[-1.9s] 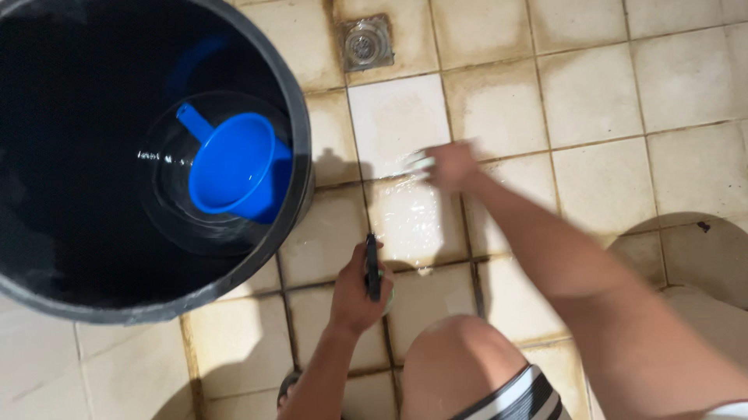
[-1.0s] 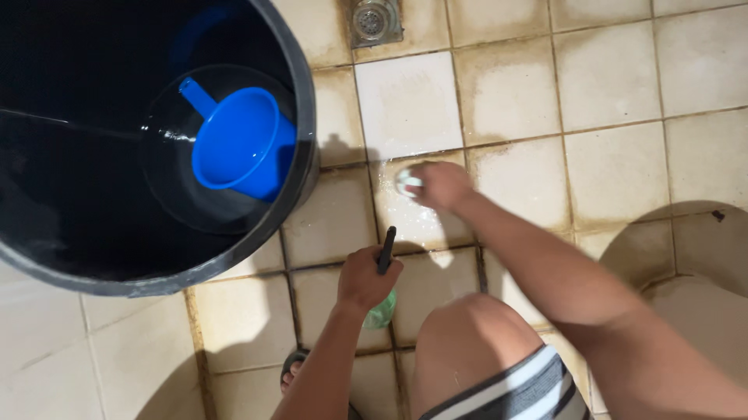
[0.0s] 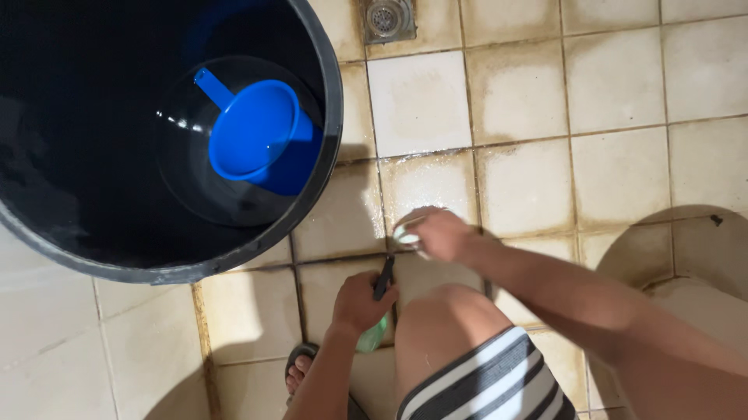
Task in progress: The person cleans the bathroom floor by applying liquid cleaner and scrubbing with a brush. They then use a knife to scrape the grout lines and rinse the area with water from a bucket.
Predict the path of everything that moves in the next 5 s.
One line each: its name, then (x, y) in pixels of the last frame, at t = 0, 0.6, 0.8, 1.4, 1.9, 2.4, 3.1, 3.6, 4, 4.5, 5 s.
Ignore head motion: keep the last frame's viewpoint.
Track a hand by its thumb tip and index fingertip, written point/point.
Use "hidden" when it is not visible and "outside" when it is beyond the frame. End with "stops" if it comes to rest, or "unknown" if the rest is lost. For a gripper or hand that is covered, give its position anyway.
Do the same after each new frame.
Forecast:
white scrub brush with orange bristles: (414, 229) (448, 230) (451, 154) (460, 191) (417, 195) (409, 188) (439, 144) (393, 163) (464, 166) (476, 210) (476, 223)
green spray bottle with black nozzle: (378, 309) (369, 314) (388, 301) (390, 279) (358, 280) (362, 274) (367, 275) (370, 288) (375, 295) (389, 291) (390, 292)
left hand: (397, 289)/(385, 293) (384, 301)/(375, 300) (404, 290)/(394, 282) (409, 268)/(397, 268) (377, 261)/(368, 264) (378, 256)/(370, 259) (381, 256)/(371, 260) (387, 275)/(378, 274) (393, 279)/(385, 280) (409, 281)/(399, 277) (411, 281)/(401, 274)
right hand: (421, 239)/(403, 225) (448, 235)/(435, 223) (446, 174)/(452, 156) (453, 191)/(469, 192) (403, 204)/(410, 192) (395, 199)/(402, 188) (419, 158)/(432, 159) (387, 170)/(390, 164) (452, 170)/(469, 157) (471, 191)/(471, 210) (473, 209)/(482, 229)

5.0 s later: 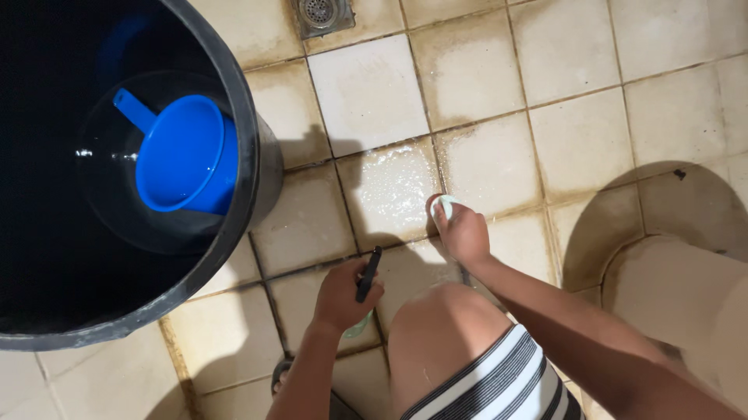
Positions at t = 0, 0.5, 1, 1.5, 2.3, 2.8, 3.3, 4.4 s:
white scrub brush with orange bristles: (444, 212) (437, 201) (438, 203) (443, 210) (427, 134) (465, 182) (459, 163) (374, 148)
green spray bottle with black nozzle: (362, 297) (361, 296) (360, 296) (362, 291) (360, 295) (380, 277) (391, 282) (349, 303)
left hand: (382, 283)/(372, 277) (378, 280)/(369, 270) (376, 276)/(367, 267) (377, 276)/(367, 265) (376, 278)/(367, 265) (398, 267)/(387, 253) (409, 273)/(399, 260) (359, 285)/(352, 281)
right hand: (440, 199)/(452, 217) (425, 186)/(435, 199) (425, 191)/(438, 204) (429, 202)/(438, 211) (423, 119)/(433, 136) (446, 176)/(465, 190) (444, 167)/(452, 181) (366, 167)/(385, 167)

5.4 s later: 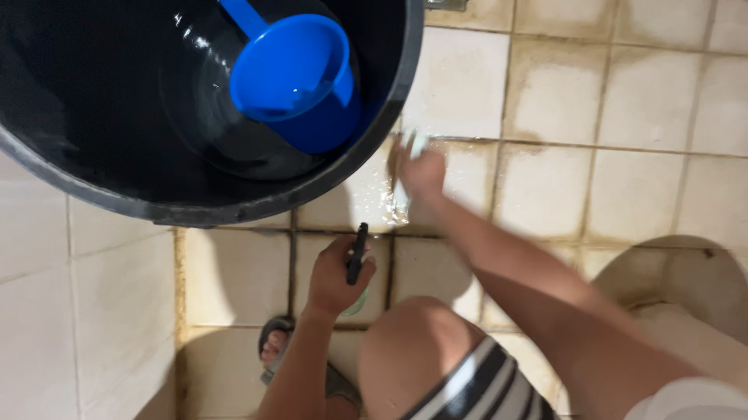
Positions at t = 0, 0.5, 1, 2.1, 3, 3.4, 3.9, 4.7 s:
white scrub brush with orange bristles: (411, 157) (398, 197) (404, 176) (456, 139) (455, 138) (456, 144) (438, 145) (447, 139)
green spray bottle with black nozzle: (355, 274) (368, 273) (368, 274) (371, 276) (374, 260) (372, 257) (374, 256) (367, 257)
left hand: (374, 261)/(365, 249) (384, 253)/(375, 238) (384, 256)/(376, 238) (388, 262)/(380, 247) (393, 245)/(384, 230) (390, 242)/(383, 229) (393, 242)/(386, 228) (384, 240)/(378, 226)
right hand: (400, 150)/(405, 169) (388, 174)/(395, 174) (389, 163)/(401, 182) (434, 160)/(442, 151) (426, 159)/(443, 141) (433, 160)/(448, 140) (423, 163)/(429, 141) (430, 154)/(439, 141)

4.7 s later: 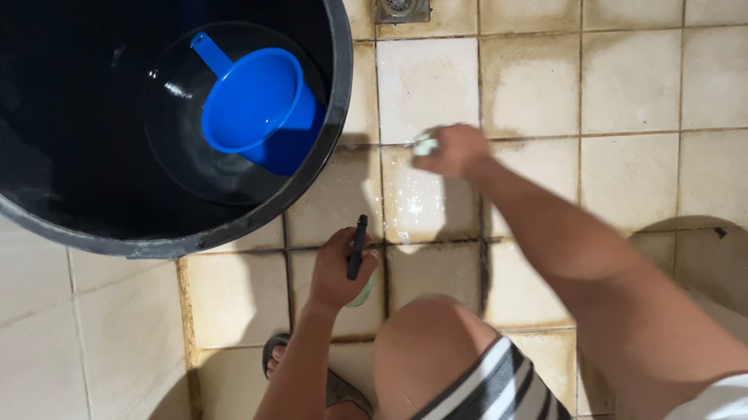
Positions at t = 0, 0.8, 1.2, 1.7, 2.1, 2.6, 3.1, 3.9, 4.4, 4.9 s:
white scrub brush with orange bristles: (429, 146) (376, 194) (433, 161) (460, 160) (406, 170) (398, 171) (429, 193) outside outside hidden
green spray bottle with black nozzle: (356, 270) (352, 270) (349, 269) (348, 265) (359, 250) (374, 235) (357, 361) hidden hidden hidden
left hand: (372, 251)/(365, 238) (366, 252)/(359, 238) (362, 253)/(356, 239) (358, 250)/(351, 236) (371, 237)/(366, 221) (389, 222)/(383, 207) (383, 333)/(364, 298) unknown
right hand: (412, 162)/(422, 148) (375, 212)/(391, 201) (419, 178)/(432, 159) (440, 180)/(458, 170) (394, 188)/(416, 179) (392, 188)/(401, 166) (430, 214)/(430, 181) outside outside outside

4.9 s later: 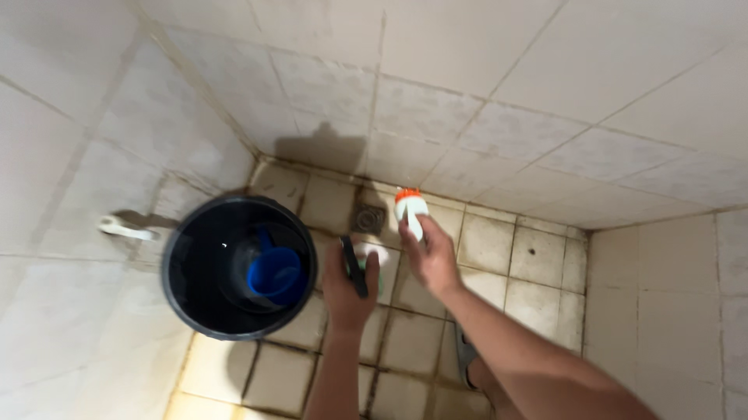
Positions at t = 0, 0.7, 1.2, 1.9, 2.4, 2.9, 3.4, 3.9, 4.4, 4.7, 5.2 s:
white scrub brush with orange bristles: (411, 212) (384, 221) (369, 253) (371, 312) (368, 317) (371, 318) (371, 322) (373, 315) (343, 295) (363, 299) (381, 306)
green spray bottle with black nozzle: (360, 272) (368, 250) (358, 284) (345, 371) (345, 377) (343, 393) (347, 398) (340, 394) (341, 388) (339, 391) (339, 379)
left hand: (375, 255)/(355, 243) (379, 236)/(363, 230) (365, 270)/(351, 266) (350, 358)/(335, 349) (356, 366)/(345, 356) (355, 374)/(347, 373) (357, 380)/(349, 380) (350, 377)/(344, 380) (349, 373)/(341, 369) (347, 375)/(340, 371) (347, 370)/(339, 362)
right hand: (401, 230)/(400, 225) (380, 230)/(378, 223) (363, 260)/(363, 254) (363, 312)/(364, 315) (364, 318)/(366, 321) (367, 317)/(370, 322) (367, 321)/(368, 324) (370, 322)/(373, 314) (343, 302)/(346, 290) (361, 309)/(361, 294) (379, 315)/(382, 302)

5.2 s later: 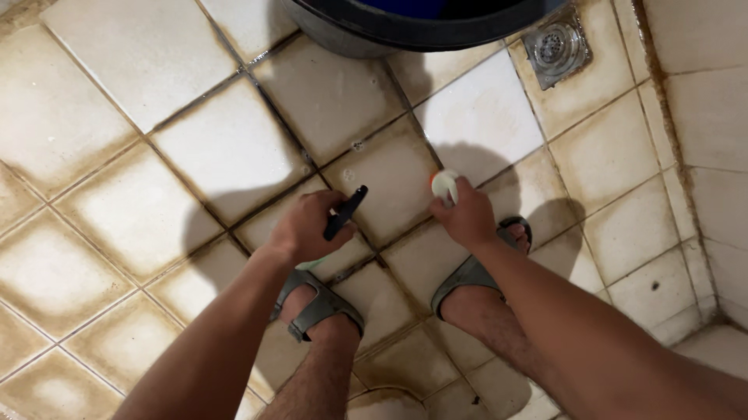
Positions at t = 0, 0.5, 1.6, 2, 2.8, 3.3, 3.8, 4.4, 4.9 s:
white scrub brush with orange bristles: (446, 188) (457, 151) (499, 65) (500, 72) (459, 160) (520, 122) (448, 130) (507, 97) (494, 160)
green spray bottle with black nozzle: (330, 231) (364, 223) (394, 195) (395, 195) (399, 193) (393, 200) (385, 216) (390, 215) (367, 251)
left hand: (352, 229)/(346, 208) (377, 230)/(373, 205) (410, 201)/(406, 174) (412, 200)/(409, 174) (418, 201)/(414, 175) (416, 209)/(409, 180) (407, 220)/(403, 188) (408, 219)/(408, 192) (380, 255)/(386, 231)
right hand: (435, 197)/(449, 184) (439, 166)/(458, 145) (482, 82)/(503, 79) (481, 90)/(497, 87) (442, 174)/(461, 146) (506, 125)/(518, 111) (432, 141)/(439, 120) (485, 122)/(491, 103) (479, 180)/(488, 159)

